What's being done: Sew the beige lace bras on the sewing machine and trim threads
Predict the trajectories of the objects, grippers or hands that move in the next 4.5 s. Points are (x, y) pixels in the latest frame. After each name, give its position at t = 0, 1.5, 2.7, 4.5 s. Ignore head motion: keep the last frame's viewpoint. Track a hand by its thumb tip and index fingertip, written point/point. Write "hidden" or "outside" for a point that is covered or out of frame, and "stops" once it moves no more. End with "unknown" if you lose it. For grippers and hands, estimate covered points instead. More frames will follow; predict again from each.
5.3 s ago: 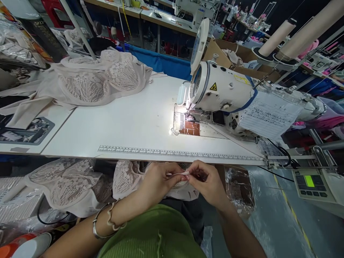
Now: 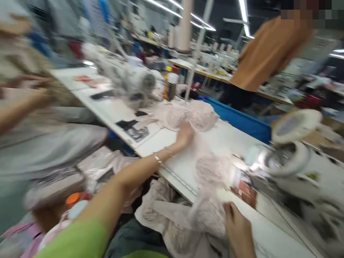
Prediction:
beige lace bra: (209, 193) (236, 214) (234, 213) (240, 205)
small black thread snips: hidden (248, 192) (240, 193) (251, 207)
right hand: (225, 200)/(222, 212) (247, 190)/(247, 194) (247, 191)/(240, 181) (254, 208)/(247, 196)

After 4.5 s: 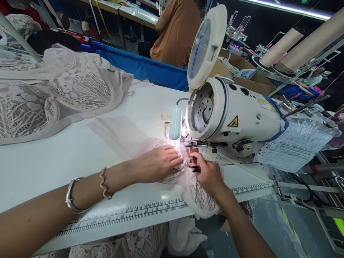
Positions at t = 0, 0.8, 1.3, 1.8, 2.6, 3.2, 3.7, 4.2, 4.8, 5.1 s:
beige lace bra: (185, 176) (186, 174) (187, 171) (187, 169) (185, 162) (183, 158) (181, 157) (182, 156) (181, 156) (184, 159)
small black thread snips: (195, 168) (190, 162) (191, 158) (199, 164) (196, 161) (193, 158) stops
left hand: (179, 167)/(180, 168) (179, 166)/(178, 163) (179, 162)/(176, 157) (181, 165)/(175, 159) (182, 164)/(176, 158) (181, 160)/(179, 152) (170, 152)/(180, 154) (173, 145)/(174, 152) (171, 144)/(175, 148) (183, 164)/(176, 154)
right hand: (197, 166)/(189, 159) (195, 159)/(182, 148) (195, 152)/(182, 149) (202, 163)/(194, 161) (201, 158)/(186, 151) (198, 153)/(183, 150) (200, 157)/(184, 148) (199, 159)/(184, 149) (192, 154)/(189, 153) (189, 150)/(190, 149)

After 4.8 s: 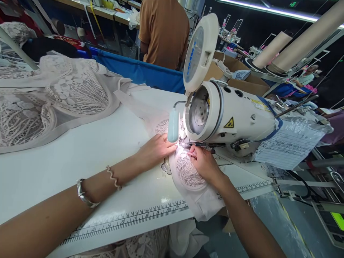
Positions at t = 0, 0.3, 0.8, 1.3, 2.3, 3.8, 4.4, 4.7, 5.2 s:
beige lace bra: (180, 158) (183, 161) (182, 166) (180, 167) (178, 174) (171, 163) (169, 163) (172, 163) (171, 160)
small black thread snips: (192, 161) (193, 161) (193, 162) (191, 160) (191, 162) (192, 165) (206, 164) (196, 162) (201, 160)
left hand: (170, 146)/(174, 150) (183, 166)/(176, 156) (174, 165)/(180, 152) (172, 157)/(181, 152) (173, 159)/(181, 162) (173, 150)/(171, 158) (172, 156)/(177, 162) (172, 156)/(179, 162) unknown
right hand: (192, 156)/(188, 155) (188, 151)/(189, 151) (198, 158)/(182, 151) (197, 158)/(182, 151) (192, 157)/(183, 151) (196, 157)/(180, 155) (202, 160)/(194, 166) (191, 159)/(190, 162) (199, 154)/(191, 155)

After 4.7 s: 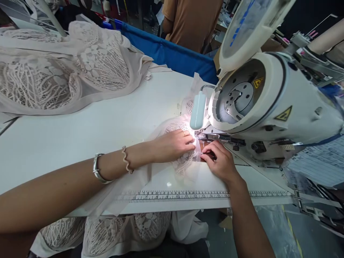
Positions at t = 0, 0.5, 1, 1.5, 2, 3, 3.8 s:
beige lace bra: (185, 152) (185, 149) (184, 146) (183, 144) (181, 136) (175, 128) (171, 118)
right hand: (206, 152)/(204, 154) (215, 148)/(206, 147) (205, 150)/(195, 149) (209, 150)/(195, 147) (207, 150)/(196, 149) (212, 152)/(197, 146) (214, 155)/(199, 146)

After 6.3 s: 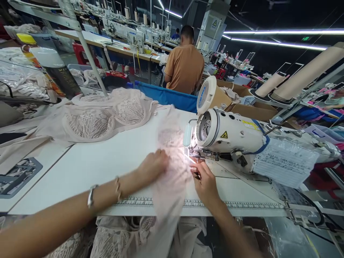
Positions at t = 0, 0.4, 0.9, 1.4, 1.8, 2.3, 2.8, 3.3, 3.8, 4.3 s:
beige lace bra: (171, 161) (165, 211) outside outside outside outside outside outside outside outside
small black thread snips: (197, 176) (186, 203) outside (210, 242) (220, 243) (223, 249) (226, 254) outside outside hidden
right hand: (194, 170)/(188, 169) (179, 196)/(183, 204) outside (193, 257)/(211, 255) outside outside outside outside outside outside

